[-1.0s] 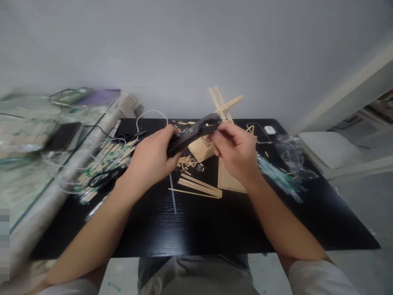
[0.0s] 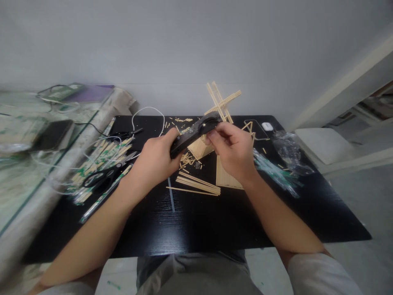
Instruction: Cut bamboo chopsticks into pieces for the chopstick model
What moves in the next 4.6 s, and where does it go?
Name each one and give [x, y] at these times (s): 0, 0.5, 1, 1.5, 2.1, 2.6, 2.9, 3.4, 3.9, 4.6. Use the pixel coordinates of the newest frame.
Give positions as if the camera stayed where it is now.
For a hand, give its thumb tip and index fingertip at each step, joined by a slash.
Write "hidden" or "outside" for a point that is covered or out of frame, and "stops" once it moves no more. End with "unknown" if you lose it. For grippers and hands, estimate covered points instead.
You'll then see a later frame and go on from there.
left hand: [181, 148]/[180, 146] [179, 149]/[179, 146] [180, 151]/[180, 147] [178, 150]/[179, 145] [176, 151]/[178, 146] [176, 149]/[176, 147] [177, 149]/[177, 147] [177, 151]/[178, 146] [175, 152]/[178, 145] [176, 150]/[172, 152]
right hand: [206, 129]/[208, 141] [207, 130]/[210, 145] [209, 130]/[207, 144] [207, 130]/[206, 142] [207, 129]/[201, 142] [200, 132]/[203, 137] [201, 131]/[203, 143] [202, 129]/[201, 141] [201, 131]/[201, 142] [199, 133]/[196, 141]

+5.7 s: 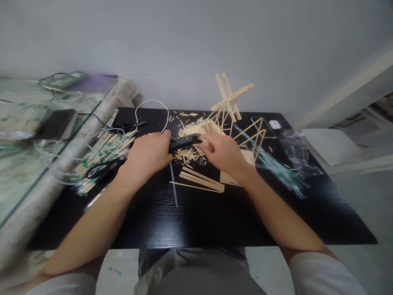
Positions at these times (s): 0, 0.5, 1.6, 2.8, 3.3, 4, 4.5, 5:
black cutting pliers: [183, 142] [176, 138] [163, 88] [172, 92] [200, 121] [207, 131] [200, 127] [202, 129]
bamboo chopstick: [205, 142] [205, 146] [203, 130] hidden [195, 156] [200, 154] [200, 155] [199, 157]
bamboo chopstick: hidden hidden hidden [202, 151] [198, 159] stops
left hand: [168, 149]/[167, 143] [167, 147]/[159, 142] [179, 129]/[171, 126] [172, 133]/[169, 130] [188, 141]/[187, 133] [197, 146]/[202, 139] [203, 149]/[199, 142] [204, 148]/[199, 147]
right hand: [198, 144]/[198, 142] [198, 145]/[203, 153] [240, 119]/[246, 127] [199, 155]/[200, 156] [192, 159]/[194, 157] [196, 160]/[194, 161] [196, 163]/[196, 167] [196, 162]/[197, 167]

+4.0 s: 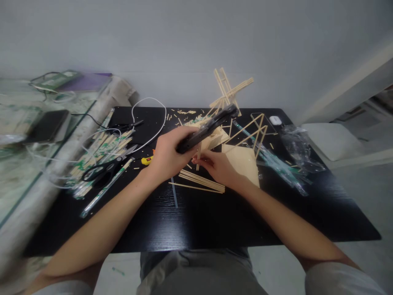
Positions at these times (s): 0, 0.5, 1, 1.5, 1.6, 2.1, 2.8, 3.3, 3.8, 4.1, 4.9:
black cutting pliers: [206, 129] [198, 125] [200, 128] [205, 130] [203, 129] [201, 127] [201, 127] [202, 128] [204, 132] [204, 133] [178, 146]
left hand: [196, 146]/[200, 138] [202, 149]/[198, 141] [203, 147]/[198, 146] [204, 149]/[198, 149] [203, 148]/[197, 148] [200, 147]/[195, 147] [200, 148]/[196, 146] [202, 147]/[199, 146] [202, 149]/[200, 147] [203, 148]/[199, 147] [163, 157]/[168, 140]
right hand: [195, 160]/[193, 161] [195, 162]/[195, 167] [195, 162]/[196, 167] [194, 157]/[194, 158] [194, 154]/[192, 157] [193, 157]/[192, 160] [194, 162]/[195, 169] [195, 163]/[196, 169] [194, 164]/[196, 170] [195, 163]/[195, 163] [194, 155]/[190, 161]

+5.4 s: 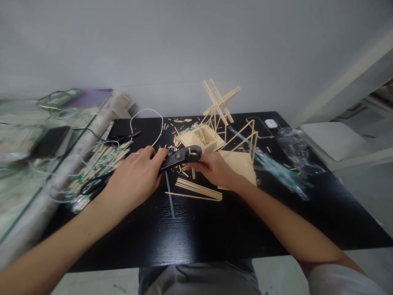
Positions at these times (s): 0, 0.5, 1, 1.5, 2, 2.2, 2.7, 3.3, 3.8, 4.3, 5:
black cutting pliers: [178, 157] [178, 158] [168, 144] [177, 135] [183, 140] [185, 143] [188, 144] [189, 146] [190, 151] [176, 153] [173, 141]
bamboo chopstick: [193, 166] [194, 167] [179, 137] [200, 147] [204, 161] [205, 161] [206, 161] [209, 170] [205, 183] [210, 179] [211, 181]
bamboo chopstick: [195, 168] [195, 169] [204, 164] [218, 184] [212, 183] stops
left hand: [158, 167]/[163, 154] [152, 169]/[159, 160] [150, 155]/[154, 143] [176, 145]/[163, 150] [181, 146]/[166, 160] [182, 147]/[168, 161] [185, 147]/[168, 160] [184, 151]/[168, 162] [185, 152]/[168, 167] [176, 152]/[157, 165] [174, 145]/[154, 162]
right hand: [189, 163]/[185, 167] [189, 163]/[185, 168] [195, 156]/[194, 161] [204, 176]/[205, 173] [198, 145]/[197, 153] [195, 149]/[196, 153] [198, 148]/[199, 158] [200, 152]/[201, 162] [195, 160]/[195, 142] [196, 160]/[194, 141] [192, 170]/[194, 167]

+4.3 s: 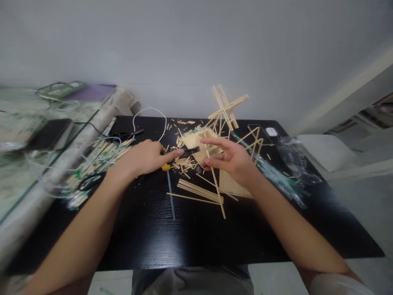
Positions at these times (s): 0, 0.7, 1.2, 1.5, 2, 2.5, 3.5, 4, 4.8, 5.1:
black cutting pliers: [181, 153] [179, 141] [184, 146] [185, 147] [185, 146] [184, 138] [197, 142] [203, 147] stops
bamboo chopstick: [216, 182] [214, 184] [203, 189] [202, 188] hidden hidden hidden hidden hidden hidden
bamboo chopstick: [193, 198] [193, 198] [193, 198] [193, 198] [190, 222] [182, 198] [216, 147] [218, 152] stops
left hand: [182, 152]/[161, 165] [180, 145]/[158, 161] [186, 149]/[164, 162] [188, 151]/[165, 162] [187, 150]/[166, 163] [187, 141]/[168, 160] [196, 152]/[186, 151] [199, 157]/[187, 156] stops
right hand: [203, 162]/[201, 143] [195, 172]/[197, 168] [189, 182]/[188, 183] [188, 182]/[187, 181] [182, 210]/[185, 204] [185, 203]/[188, 205] [213, 146]/[209, 145] [213, 147]/[213, 152] stops

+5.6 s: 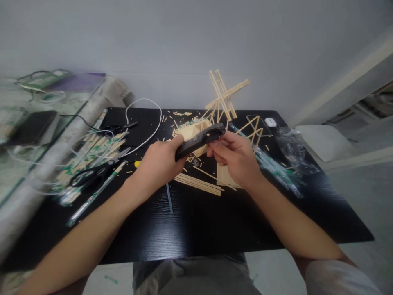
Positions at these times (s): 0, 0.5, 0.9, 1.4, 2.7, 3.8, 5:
black cutting pliers: [200, 140] [200, 141] [199, 140] [198, 141] [145, 97] [172, 127] [174, 105]
bamboo chopstick: [216, 144] [216, 145] [214, 144] [214, 144] [176, 138] hidden [182, 161]
bamboo chopstick: [215, 178] [215, 178] [215, 178] [215, 178] [215, 178] [215, 178] [200, 165]
left hand: [185, 153]/[179, 155] [187, 153]/[180, 155] [185, 153]/[179, 155] [184, 154]/[178, 156] [164, 121]/[159, 131] [180, 136]/[168, 150] [180, 134]/[171, 136]
right hand: [208, 140]/[208, 145] [211, 143]/[208, 151] [209, 140]/[206, 150] [210, 140]/[203, 151] [204, 141]/[212, 144] [214, 167]/[211, 168] [197, 158]/[194, 157]

